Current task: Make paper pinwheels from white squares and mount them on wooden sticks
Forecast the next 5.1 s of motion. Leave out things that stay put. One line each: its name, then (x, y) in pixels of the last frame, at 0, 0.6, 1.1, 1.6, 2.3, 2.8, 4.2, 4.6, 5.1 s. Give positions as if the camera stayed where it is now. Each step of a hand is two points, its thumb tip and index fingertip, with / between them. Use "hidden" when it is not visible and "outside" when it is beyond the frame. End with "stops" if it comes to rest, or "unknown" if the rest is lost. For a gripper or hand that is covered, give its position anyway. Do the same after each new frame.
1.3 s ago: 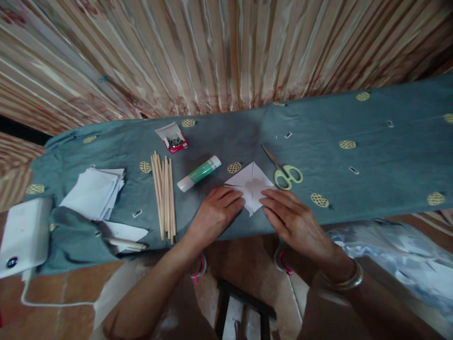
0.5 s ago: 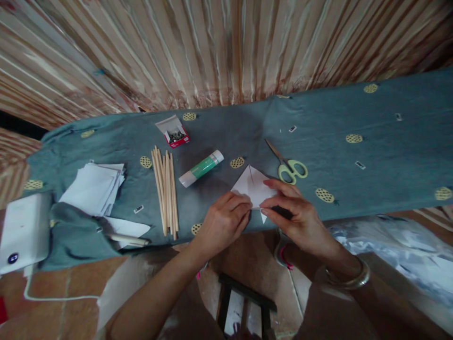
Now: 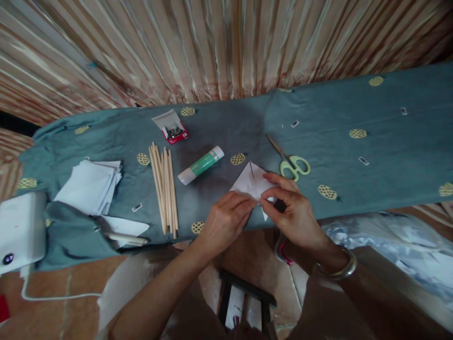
left hand: (253, 210)/(260, 205) (252, 206)/(257, 203) (252, 206)/(257, 203) (252, 207)/(257, 204) (243, 202)/(248, 197) (246, 197)/(248, 196) (245, 192)/(243, 195) (245, 192)/(243, 196) (246, 194)/(248, 193)
right hand: (262, 199)/(261, 203) (264, 199)/(262, 202) (265, 200)/(255, 194) (266, 205)/(250, 196) (276, 192)/(265, 176) (265, 199)/(260, 194) (265, 198)/(255, 190) (262, 195)/(248, 186) (261, 197)/(245, 188)

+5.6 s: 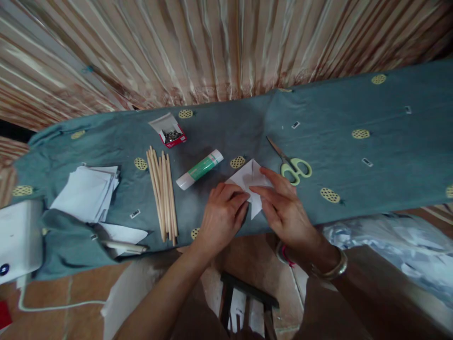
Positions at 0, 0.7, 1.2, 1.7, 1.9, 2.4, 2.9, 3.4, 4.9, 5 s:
white paper square with diagonal cuts (pinwheel): (251, 184) (253, 190) (251, 196) (249, 195) (251, 198) (251, 198) (251, 199) (250, 199) (251, 198) (255, 199)
left hand: (247, 202)/(251, 198) (248, 205)/(253, 200) (256, 221)/(251, 194) (249, 219)/(252, 215) (248, 222)/(252, 218) (249, 225)/(257, 216) (251, 225)/(259, 220) (252, 224)/(260, 220) (252, 222)/(257, 219) (250, 220)/(256, 216)
right hand: (265, 199)/(249, 187) (276, 193)/(266, 181) (277, 207)/(267, 195) (278, 215)/(263, 204) (270, 219)/(262, 216) (260, 210)/(257, 213) (259, 211)/(259, 213) (259, 211)/(259, 213) (266, 211)/(252, 202) (274, 206)/(260, 190)

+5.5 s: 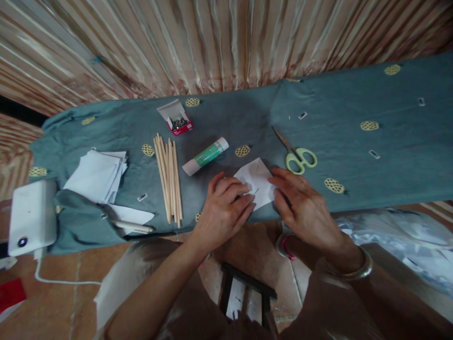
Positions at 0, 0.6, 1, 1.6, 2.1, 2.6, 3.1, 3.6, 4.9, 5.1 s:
green and white glue stick: (208, 155) (208, 155) (208, 155) (209, 152) (259, 170) (273, 167) (287, 157) (286, 175) (267, 182) (270, 181)
white glue stick cap: (190, 168) (190, 168) (190, 168) (191, 167) (229, 192) (211, 181) (210, 187) (209, 193) stops
left hand: (252, 205)/(256, 200) (248, 201)/(253, 195) (241, 196)/(243, 183) (201, 166)/(200, 155) (240, 190)/(242, 187) (219, 185)/(219, 168) (242, 193)/(240, 177) (254, 215)/(253, 199) (257, 220)/(256, 200) (256, 221)/(255, 200)
right hand: (277, 192)/(266, 181) (277, 194)/(265, 185) (274, 190)/(265, 181) (264, 175)/(255, 166) (248, 175)/(242, 172) (272, 160)/(264, 167) (279, 155)/(273, 173) (259, 187)/(263, 178) (251, 194)/(249, 182) (252, 195)/(251, 183)

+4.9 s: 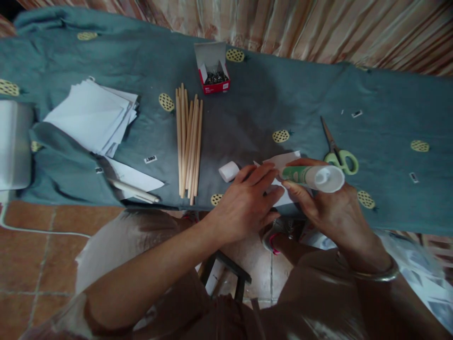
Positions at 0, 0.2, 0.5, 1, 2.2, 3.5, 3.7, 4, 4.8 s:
white paper square with diagonal cuts (pinwheel): (282, 178) (282, 177) (282, 176) (281, 176) (282, 176) (307, 184) stops
green and white glue stick: (310, 177) (314, 177) (313, 180) (309, 177) (308, 175) (388, 155) (366, 153) (337, 157) (314, 159)
white glue stick cap: (229, 172) (229, 172) (229, 172) (229, 172) (229, 172) (227, 176) (227, 177) (243, 175) (259, 170)
left hand: (279, 215)/(284, 193) (278, 216)/(282, 193) (277, 215)/(284, 192) (278, 216)/(283, 192) (277, 217)/(282, 193) (242, 188)/(239, 159) (231, 185)/(241, 164) (253, 186)/(255, 169) (256, 188)/(275, 148)
right hand: (287, 185)/(285, 172) (288, 186)/(286, 173) (290, 188)/(284, 177) (286, 185)/(283, 172) (284, 187)/(283, 175) (366, 151)/(355, 155) (354, 155)/(339, 156) (348, 154)/(333, 154) (319, 161)/(307, 170)

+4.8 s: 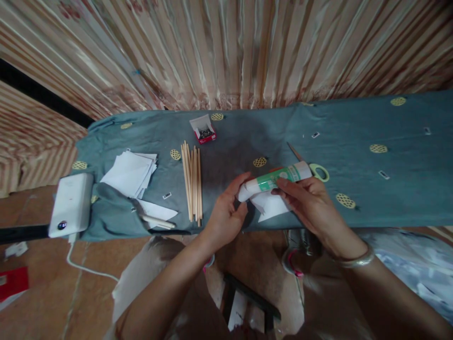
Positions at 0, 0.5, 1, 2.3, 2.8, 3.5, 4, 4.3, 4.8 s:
white paper square with diagonal cuts (pinwheel): (270, 204) (270, 204) (270, 204) (289, 196) (288, 196) (289, 196) (290, 195) (289, 194) (286, 194)
green and white glue stick: (278, 178) (271, 183) (238, 166) stops
white glue stick cap: (246, 192) (248, 197) (223, 180) (220, 179) stops
left hand: (245, 206)/(252, 175) (246, 207)/(261, 180) (230, 182)/(231, 170) (276, 214)/(278, 212) (277, 213)/(281, 207) (278, 212)/(286, 210) (279, 211)/(285, 210) (279, 211)/(283, 212) (275, 214)/(280, 211)
right hand: (276, 181)/(275, 187) (266, 187)/(271, 197) (292, 182)/(290, 174) (296, 212)/(291, 208) (285, 210)/(284, 214) (289, 209)/(287, 212) (291, 211)/(284, 208) (291, 211)/(278, 206) (289, 212)/(277, 207)

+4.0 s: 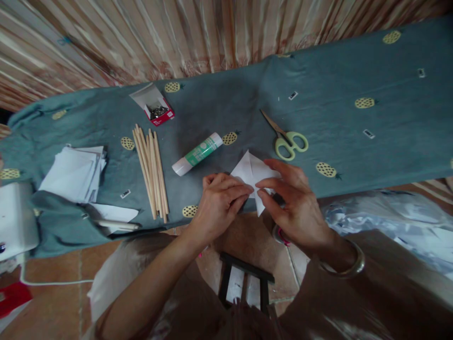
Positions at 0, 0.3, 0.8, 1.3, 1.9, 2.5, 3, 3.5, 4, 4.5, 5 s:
white paper square with diagonal cuts (pinwheel): (253, 177) (253, 176) (250, 176) (242, 176) (241, 175) (245, 179) (245, 181) (243, 179) stops
left hand: (249, 194)/(258, 192) (250, 195)/(256, 194) (247, 198)/(253, 194) (232, 187)/(240, 185) (249, 203)/(252, 194) (244, 203)/(245, 201) (245, 208)/(247, 203) (248, 212)/(253, 205) stops
right hand: (263, 192)/(256, 191) (262, 193)/(250, 189) (261, 194)/(249, 190) (268, 187)/(258, 173) (268, 189)/(257, 178) (269, 195)/(260, 195) (260, 190)/(255, 193) (256, 189)/(253, 192) (255, 190)/(254, 190) (255, 190)/(248, 189) (253, 198)/(241, 194)

